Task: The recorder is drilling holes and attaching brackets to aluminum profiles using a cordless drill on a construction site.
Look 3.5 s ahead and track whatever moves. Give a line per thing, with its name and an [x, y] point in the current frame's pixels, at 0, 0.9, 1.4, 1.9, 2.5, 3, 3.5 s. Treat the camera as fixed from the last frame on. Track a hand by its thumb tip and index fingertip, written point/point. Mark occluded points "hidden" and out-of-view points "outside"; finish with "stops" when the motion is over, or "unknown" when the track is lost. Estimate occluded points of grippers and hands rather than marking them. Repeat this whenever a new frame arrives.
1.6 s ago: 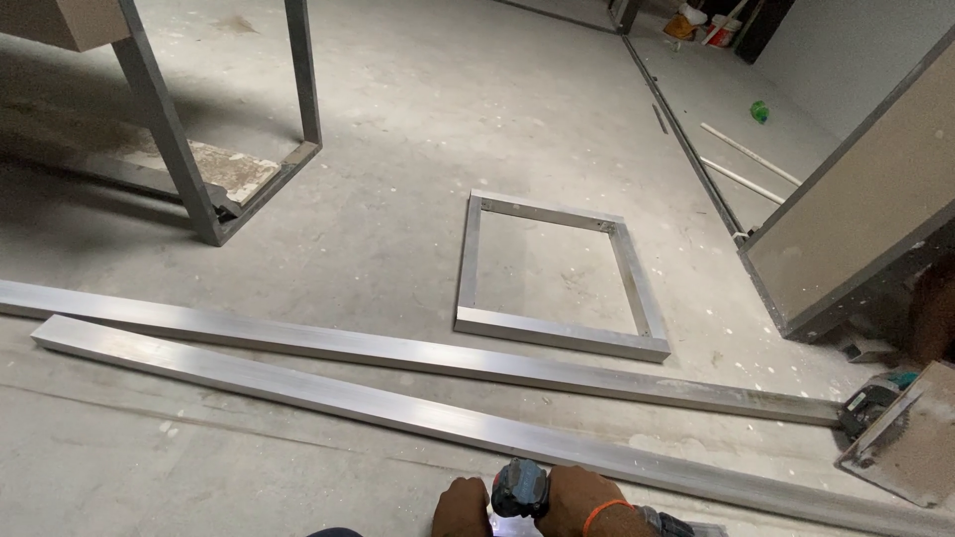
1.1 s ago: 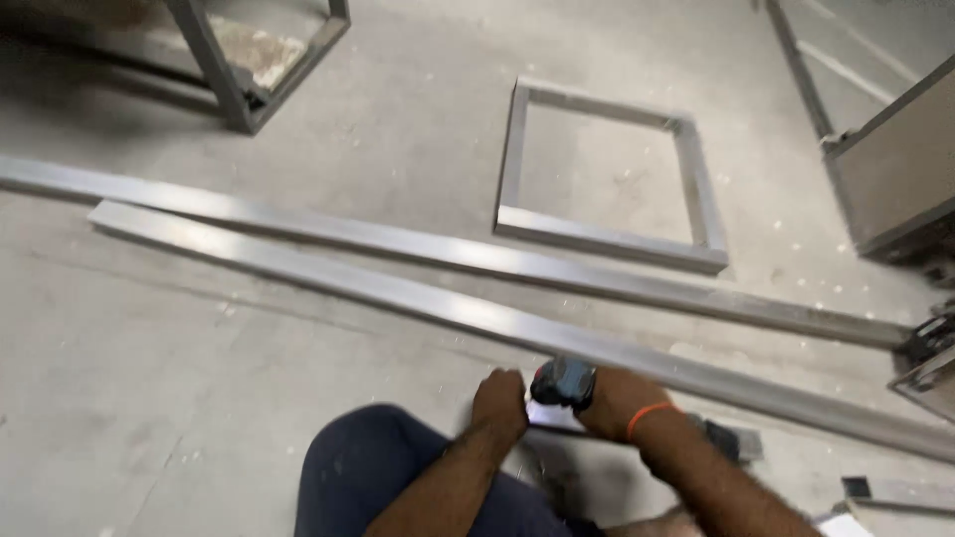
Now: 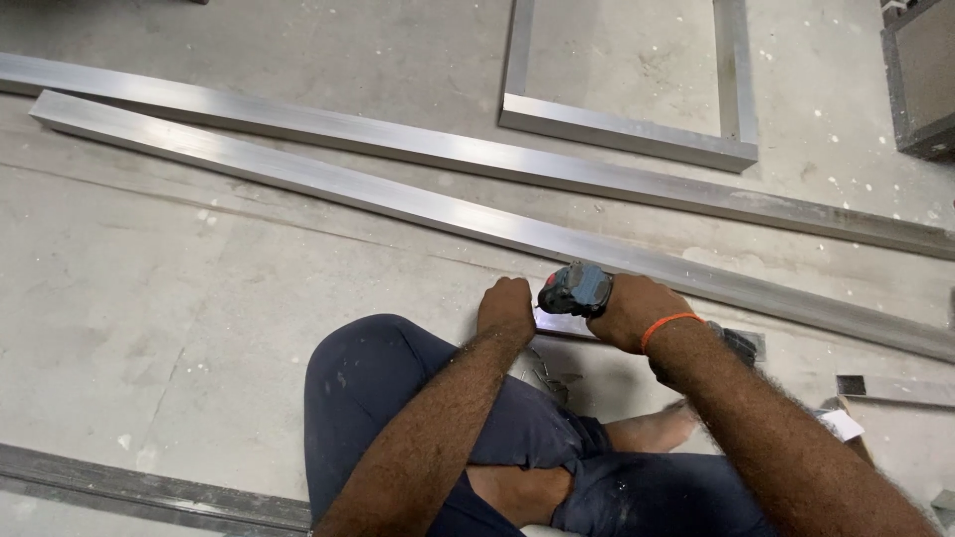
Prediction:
blue cordless drill: [576, 291] [574, 296] [571, 295] [569, 296] [571, 298] [571, 305] [711, 297]
right hand: [596, 326]/[608, 317] [598, 327]/[610, 318] [594, 323]/[603, 319] [590, 323]/[604, 322] [602, 318]/[611, 307] [602, 328]/[607, 312] [665, 296]/[683, 287]

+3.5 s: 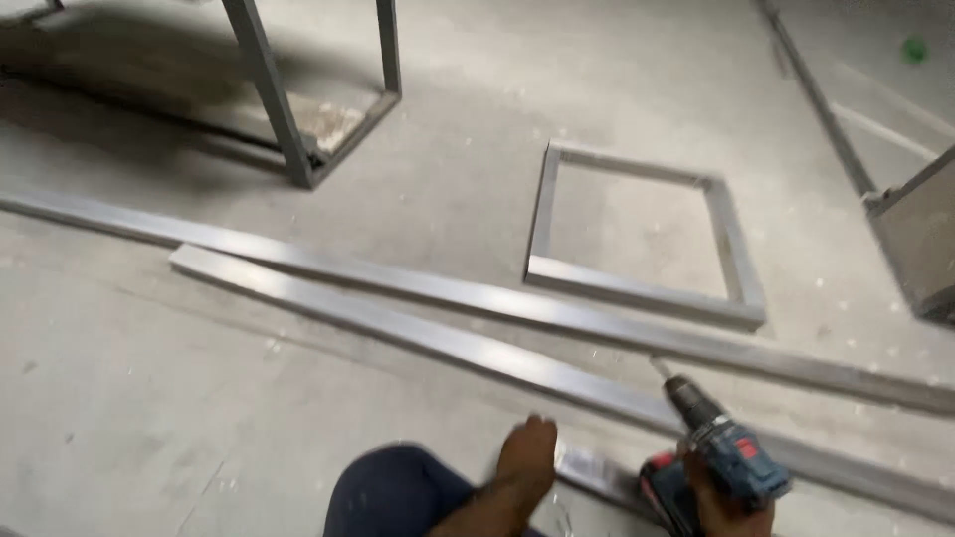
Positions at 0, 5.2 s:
left hand: [536, 462]/[544, 441] [580, 471]/[553, 425]

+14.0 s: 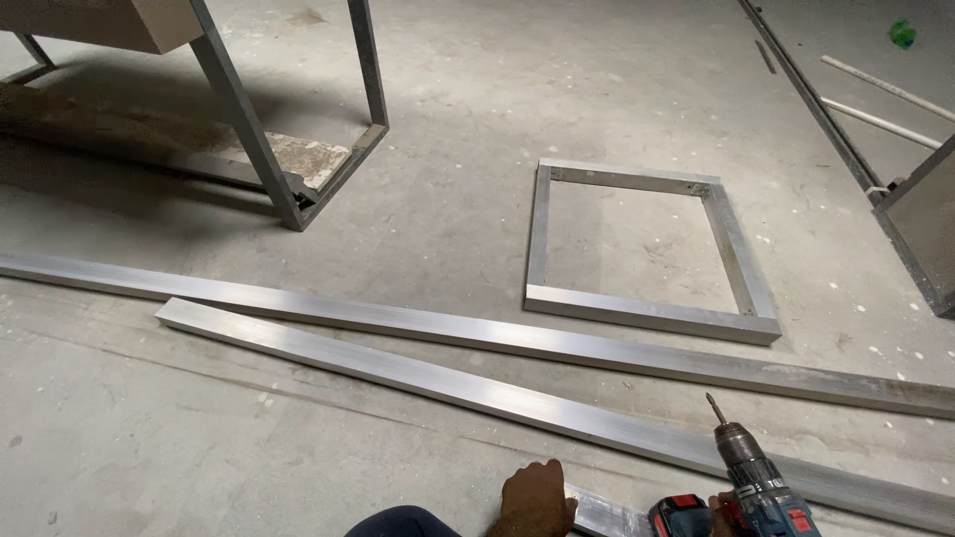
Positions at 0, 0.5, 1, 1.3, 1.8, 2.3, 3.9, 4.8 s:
blue cordless drill: hidden hidden [761, 502] [773, 523] [759, 519] [727, 516] hidden [621, 510]
short aluminum profile: [642, 527] [640, 526] outside outside outside outside outside outside
small metal screw: hidden hidden hidden hidden hidden outside [606, 468] [545, 513]
left hand: [575, 509]/[547, 483] [575, 511]/[547, 487] [577, 511]/[549, 483] [608, 500]/[607, 469] outside outside [604, 457]/[604, 467] [547, 477]/[531, 479]

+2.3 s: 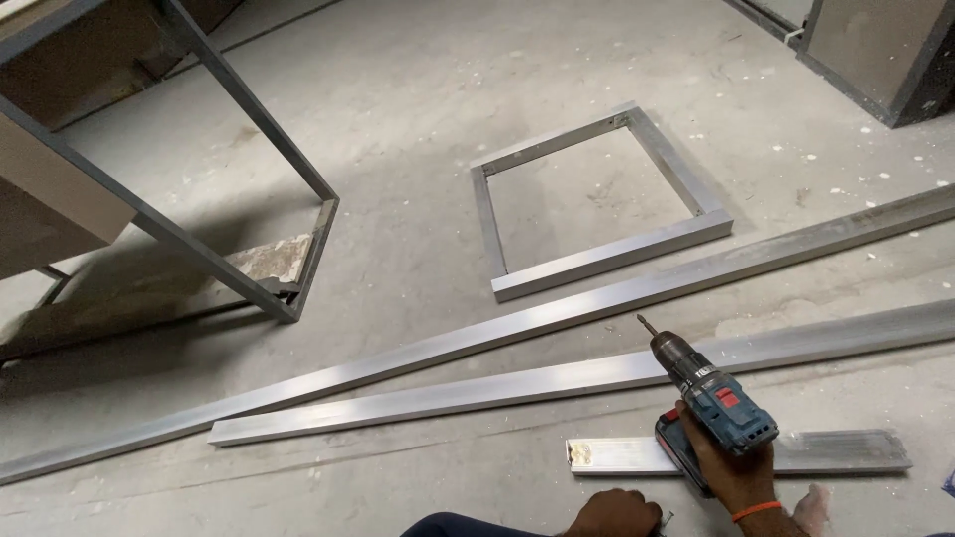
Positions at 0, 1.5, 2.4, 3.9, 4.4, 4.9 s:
blue cordless drill: [715, 404] hidden [592, 439] [585, 439] [578, 443] [577, 443]
short aluminum profile: [739, 455] [739, 455] [716, 459] [729, 464] [742, 462] [741, 459]
small metal screw: [667, 521] [565, 410] [540, 468] [544, 473] hidden hidden
left hand: [648, 530]/[642, 523] [557, 401]/[566, 409] [544, 437]/[538, 445] [547, 454]/[547, 452] [552, 453]/[552, 450] [556, 453]/[552, 451]

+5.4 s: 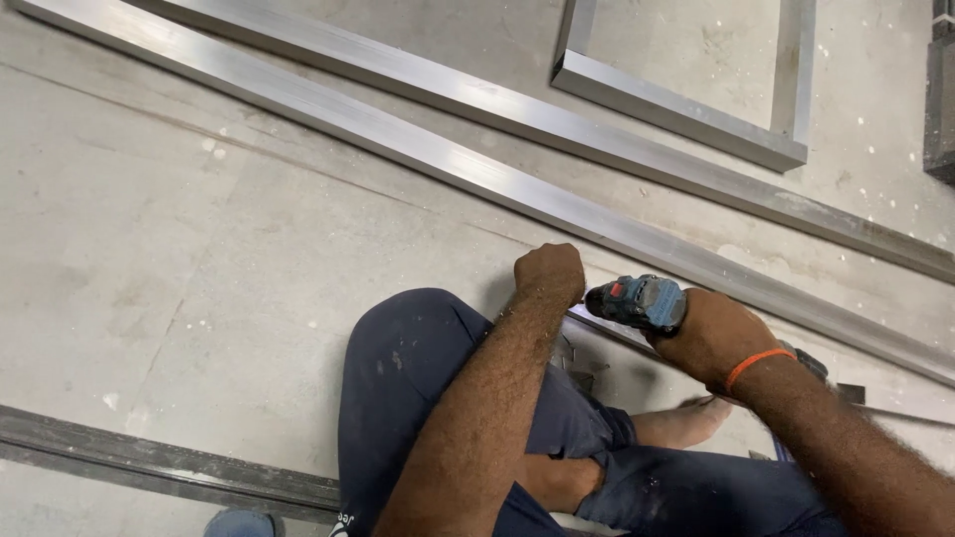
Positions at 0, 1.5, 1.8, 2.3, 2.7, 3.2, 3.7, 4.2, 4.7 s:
blue cordless drill: [642, 303] [623, 307] [615, 301] [800, 343] [728, 314] [714, 312] [811, 355] [916, 421] [944, 440]
short aluminum profile: [671, 355] [633, 336] [654, 342] [696, 354] [669, 340] [696, 364] [662, 347] [538, 272] [586, 305]
left hand: [569, 286]/[563, 278] [559, 290]/[557, 281] [551, 298]/[545, 279] [560, 298]/[548, 289] [703, 332]/[697, 303] [701, 346]/[687, 306] [607, 354]/[628, 316] [498, 264]/[507, 237] [600, 363]/[605, 350]
right hand: [654, 340]/[674, 336] [651, 325]/[656, 312] [656, 315]/[651, 302] [751, 329]/[763, 329] [695, 319]/[708, 313] [695, 326]/[714, 322] [791, 379]/[809, 363] [880, 395]/[888, 386] [912, 416]/[923, 407]

